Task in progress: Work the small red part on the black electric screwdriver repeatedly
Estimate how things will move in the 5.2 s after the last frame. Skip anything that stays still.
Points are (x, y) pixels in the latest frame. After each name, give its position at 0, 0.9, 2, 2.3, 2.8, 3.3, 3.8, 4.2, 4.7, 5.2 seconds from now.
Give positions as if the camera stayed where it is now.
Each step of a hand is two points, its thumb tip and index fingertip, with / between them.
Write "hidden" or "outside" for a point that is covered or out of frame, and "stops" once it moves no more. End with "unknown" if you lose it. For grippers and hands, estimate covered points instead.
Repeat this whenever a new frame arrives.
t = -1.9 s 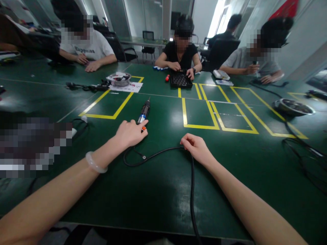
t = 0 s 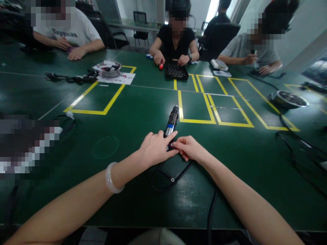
black corded electric screwdriver: (171, 125) (162, 123) (100, 96) (103, 97) (140, 113) (169, 125) stops
small red switch part: (173, 144) (162, 141) (101, 106) (107, 107) (144, 128) (159, 134) (178, 141) (175, 143) stops
left hand: (178, 150)/(176, 132) (164, 141)/(166, 128) (108, 109)/(101, 96) (113, 108)/(107, 99) (146, 128)/(145, 117) (176, 143)/(175, 132) (178, 151)/(176, 132) (176, 149)/(175, 133) stops
right hand: (172, 143)/(179, 150) (185, 130)/(187, 138) (182, 135)/(183, 141) (181, 136)/(182, 142) (175, 138)/(176, 141) (171, 141)/(178, 146) (180, 141)/(182, 144) (176, 144)/(179, 147) (174, 143)/(179, 148) (174, 142)/(180, 147)

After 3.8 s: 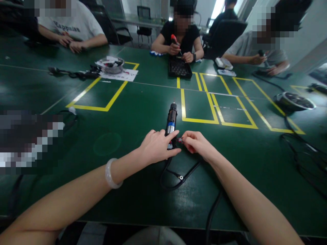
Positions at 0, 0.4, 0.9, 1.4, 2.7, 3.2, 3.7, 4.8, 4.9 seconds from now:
black corded electric screwdriver: (172, 124) (172, 124) (172, 123) (172, 124) (152, 114) (106, 94) (100, 91) (167, 121) (169, 123)
small red switch part: (180, 140) (177, 143) (176, 142) (175, 143) (152, 131) (125, 115) (103, 102) (172, 139) (173, 139)
left hand: (180, 150)/(178, 131) (177, 148)/(177, 132) (177, 148)/(177, 132) (176, 148)/(177, 132) (155, 133)/(155, 122) (114, 105)/(110, 98) (112, 105)/(102, 93) (176, 141)/(172, 133) (178, 142)/(174, 135)
right hand: (182, 141)/(184, 143) (178, 143)/(181, 146) (176, 142)/(180, 147) (176, 141)/(182, 147) (186, 131)/(188, 138) (184, 133)/(186, 139) (184, 133)/(186, 139) (173, 140)/(177, 145) (173, 140)/(180, 146)

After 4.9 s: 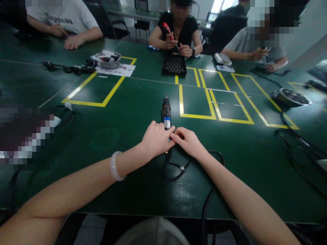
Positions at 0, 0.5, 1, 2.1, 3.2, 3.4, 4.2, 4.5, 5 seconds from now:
black corded electric screwdriver: (167, 118) (167, 118) (166, 119) (170, 119) (170, 120) (170, 120) (136, 105) (113, 94) (101, 86)
small red switch part: (170, 134) (173, 134) (176, 133) (174, 139) (173, 137) (173, 138) (135, 120) (113, 106) (101, 98)
left hand: (175, 137)/(171, 130) (177, 141)/(172, 131) (176, 144)/(173, 129) (173, 146)/(175, 131) (177, 144)/(176, 129) (177, 142)/(174, 131) (139, 123)/(138, 113) (117, 109)/(116, 100) (107, 101)/(103, 89)
right hand: (170, 135)/(177, 140) (171, 135)/(177, 140) (177, 133)/(181, 138) (174, 137)/(178, 144) (175, 136)/(179, 144) (177, 135)/(179, 144) (181, 129)/(184, 137) (180, 130)/(183, 137) (180, 132)/(182, 139)

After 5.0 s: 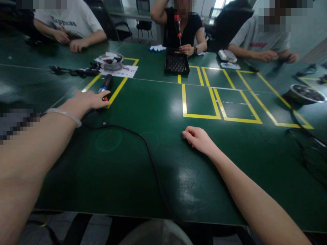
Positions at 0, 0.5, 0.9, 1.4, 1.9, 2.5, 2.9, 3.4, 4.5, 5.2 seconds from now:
black corded electric screwdriver: (105, 88) (118, 95) (156, 111) (174, 118) (173, 119) (173, 119) (172, 119) (173, 119) (147, 106) (106, 87)
small red switch part: (105, 99) (120, 108) (158, 128) (169, 131) (181, 134) (179, 138) (177, 138) (176, 137) (148, 121) (106, 98)
left hand: (111, 102)/(107, 91) (123, 107)/(122, 101) (160, 129)/(160, 120) (178, 140)/(178, 129) (182, 146)/(179, 126) (180, 144)/(179, 126) (180, 144)/(179, 126) (182, 143)/(179, 126) (151, 123)/(150, 111) (114, 99)/(109, 89)
right hand: (183, 132)/(186, 140) (182, 132)/(185, 139) (175, 137)/(175, 138) (174, 137)/(181, 142) (184, 134)/(187, 138) (179, 137)/(183, 143) (178, 137)/(182, 144) (176, 137)/(182, 146) (182, 132)/(187, 142) (181, 133)/(186, 142)

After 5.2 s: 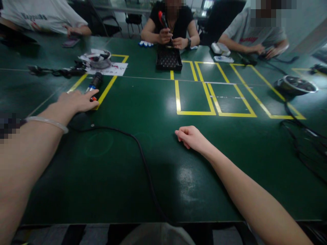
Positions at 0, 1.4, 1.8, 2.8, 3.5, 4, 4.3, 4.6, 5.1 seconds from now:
black corded electric screwdriver: (92, 87) (167, 117) (166, 117) (166, 117) (167, 118) (167, 118) (163, 116) (136, 106) (93, 87)
small red switch part: (94, 99) hidden (174, 135) (171, 135) (171, 135) (172, 136) (163, 135) (136, 121) (96, 99)
left hand: (102, 99)/(97, 90) (175, 138)/(174, 123) (177, 143)/(173, 121) (175, 140)/(174, 122) (176, 141)/(175, 123) (176, 139)/(173, 124) (167, 137)/(166, 124) (141, 123)/(139, 114) (108, 100)/(101, 92)
right hand: (175, 132)/(180, 141) (170, 136)/(177, 141) (175, 133)/(178, 137) (170, 134)/(177, 140) (172, 134)/(177, 141) (175, 129)/(178, 139) (180, 125)/(183, 135) stops

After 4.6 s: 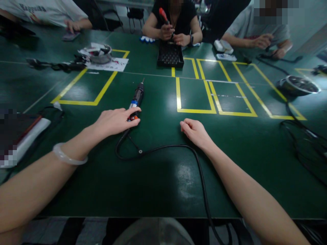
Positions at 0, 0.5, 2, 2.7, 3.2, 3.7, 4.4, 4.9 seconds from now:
black corded electric screwdriver: (135, 102) (93, 82) (159, 110) (165, 113) stops
small red switch part: (135, 118) (95, 94) (167, 127) (172, 129) (180, 125) (180, 125) (178, 127) (176, 128)
left hand: (141, 120)/(139, 110) (107, 96)/(101, 87) (172, 128)/(167, 118) (175, 141)/(174, 122) (159, 117)/(165, 109) (150, 118)/(156, 119) (155, 109)/(154, 120) (168, 120)/(175, 119)
right hand: (180, 122)/(183, 132) (179, 124)/(182, 133) (169, 129)/(172, 132) (172, 131)/(177, 134) (180, 125)/(184, 131) (179, 124)/(182, 130) (179, 127)/(181, 132) (177, 128)/(180, 133)

